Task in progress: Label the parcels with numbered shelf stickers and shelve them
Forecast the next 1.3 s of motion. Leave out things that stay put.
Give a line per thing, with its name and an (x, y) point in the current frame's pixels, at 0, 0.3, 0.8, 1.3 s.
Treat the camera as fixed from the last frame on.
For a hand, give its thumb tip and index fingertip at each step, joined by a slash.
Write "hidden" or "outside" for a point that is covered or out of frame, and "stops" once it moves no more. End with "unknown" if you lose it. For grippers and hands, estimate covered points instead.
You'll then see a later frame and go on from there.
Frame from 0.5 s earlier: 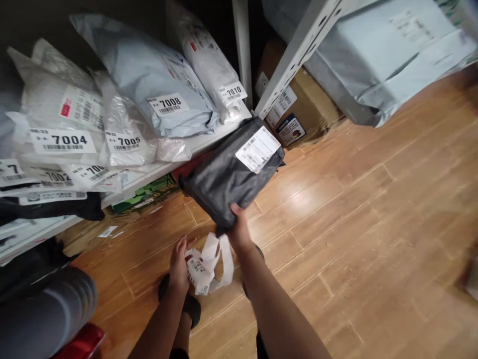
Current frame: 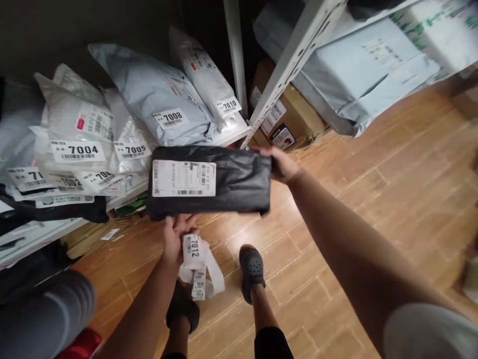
black plastic parcel with white label: (209, 182) (224, 181) (208, 173) (208, 180)
white strip of numbered stickers: (199, 266) (209, 254) (213, 255) (218, 314)
left hand: (165, 211)/(193, 211) (187, 199)/(203, 199) (177, 197)/(204, 193) unknown

